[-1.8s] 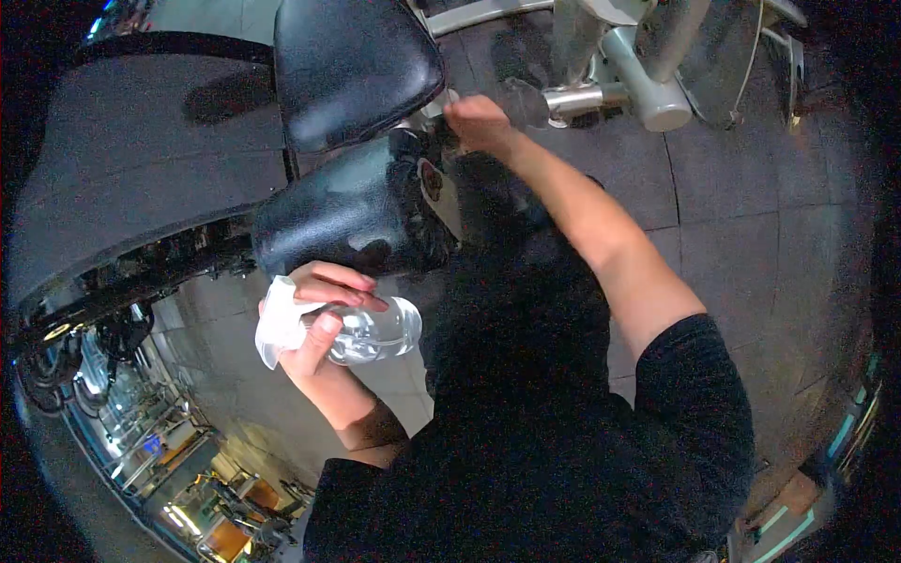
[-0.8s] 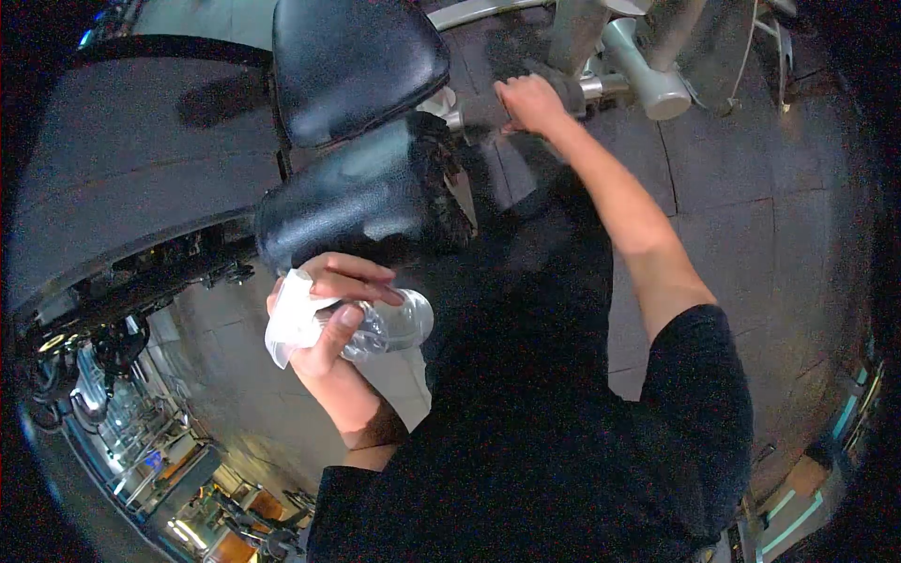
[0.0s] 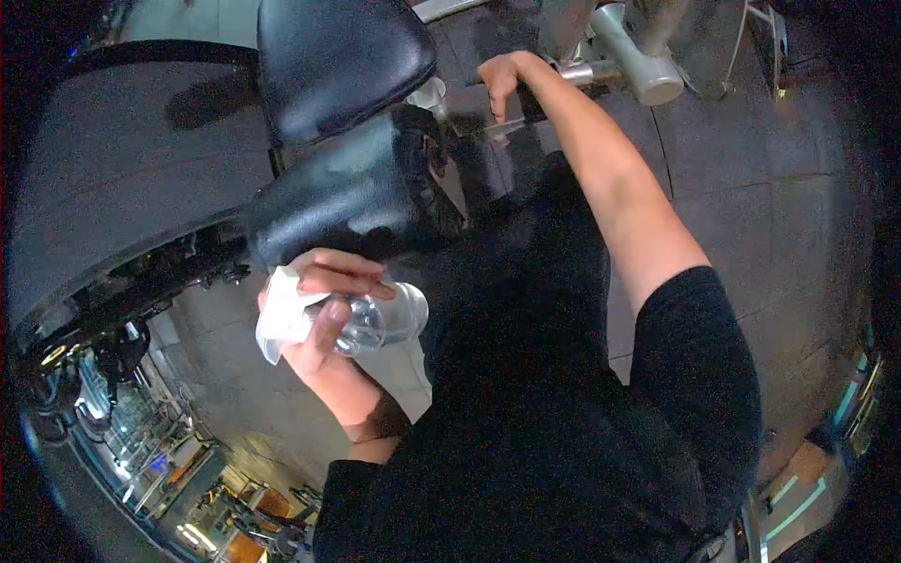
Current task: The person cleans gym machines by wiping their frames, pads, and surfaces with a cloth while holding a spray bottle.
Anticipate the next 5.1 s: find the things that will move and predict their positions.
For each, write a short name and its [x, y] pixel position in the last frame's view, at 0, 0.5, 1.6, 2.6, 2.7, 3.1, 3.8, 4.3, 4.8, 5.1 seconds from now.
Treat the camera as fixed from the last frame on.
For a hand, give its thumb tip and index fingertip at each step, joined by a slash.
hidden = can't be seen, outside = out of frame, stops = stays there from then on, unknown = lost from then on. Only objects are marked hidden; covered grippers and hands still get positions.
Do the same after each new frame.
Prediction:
gray cleaning cloth: [479, 107] [478, 108] [475, 117] [499, 90] [499, 91] [514, 90] [536, 84] [545, 81] [535, 76] [491, 89]
right hand: [507, 112]/[507, 95] [497, 119]/[494, 96] [449, 101]/[456, 102] [432, 113]/[434, 103] [430, 113]/[434, 103] [464, 112]/[451, 95] [502, 109]/[500, 85] [497, 106]/[493, 80] [497, 100]/[492, 90] [441, 111]/[441, 106]

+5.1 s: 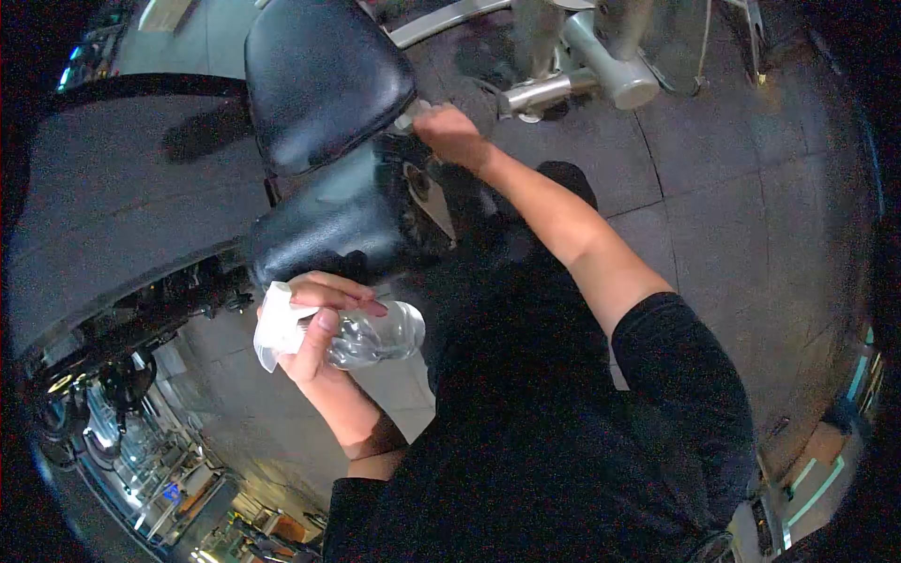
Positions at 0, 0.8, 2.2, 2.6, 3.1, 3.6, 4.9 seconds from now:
gray cleaning cloth: [472, 107] [450, 126] [555, 107] [547, 108] [559, 103] [590, 114] [525, 108]
right hand: [426, 133]/[425, 127] [475, 148]/[471, 130] [554, 145]/[551, 95] [555, 137]/[548, 87] [562, 125]/[554, 87] [589, 135]/[594, 90] [537, 129]/[529, 96]

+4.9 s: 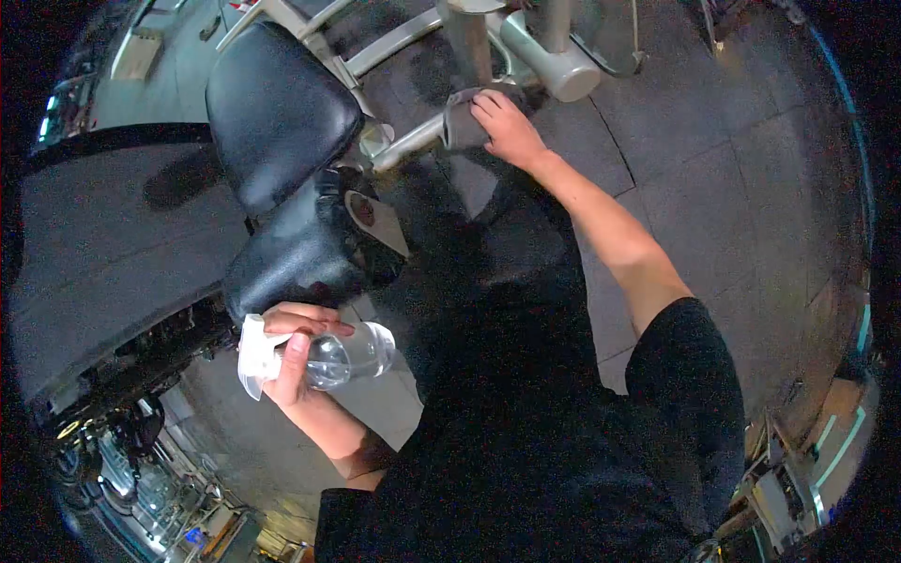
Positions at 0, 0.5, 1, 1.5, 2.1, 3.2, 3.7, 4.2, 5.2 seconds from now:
clear spray bottle: [324, 356] [313, 359] [298, 360] [297, 355] [296, 354] [305, 355] [306, 354] [312, 364] [307, 364]
gray cleaning cloth: [474, 117] [518, 63] [459, 56] [457, 55] [467, 69] [467, 71] [487, 80] [480, 78] hidden
right hand: [491, 136]/[476, 105] [504, 70]/[556, 53] [449, 68]/[498, 45] [445, 62]/[494, 40] [457, 78]/[497, 52] [456, 80]/[495, 52] [486, 55]/[482, 54] [502, 59]/[492, 59] unknown

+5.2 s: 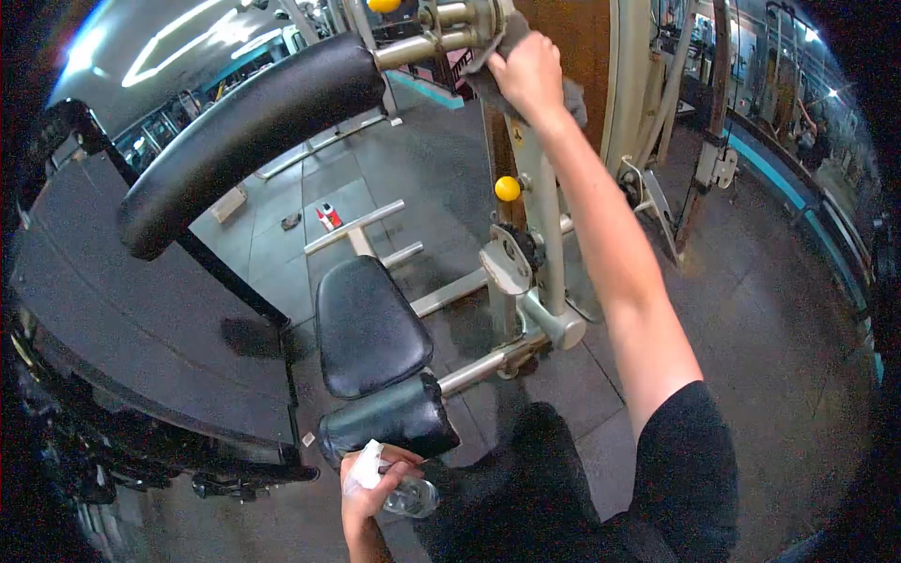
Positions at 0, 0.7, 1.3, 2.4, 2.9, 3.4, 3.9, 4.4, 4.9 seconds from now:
gray cleaning cloth: [515, 70] [547, 282] [486, 2] [495, 263] [504, 284] [512, 304] [482, 271] [498, 296] [467, 274]
right hand: [489, 61]/[522, 57] [549, 290]/[562, 266] outside [481, 282]/[481, 249] [493, 298]/[489, 268] [501, 307]/[502, 273] [487, 288]/[494, 281] [494, 277]/[487, 253] [461, 253]/[465, 242]

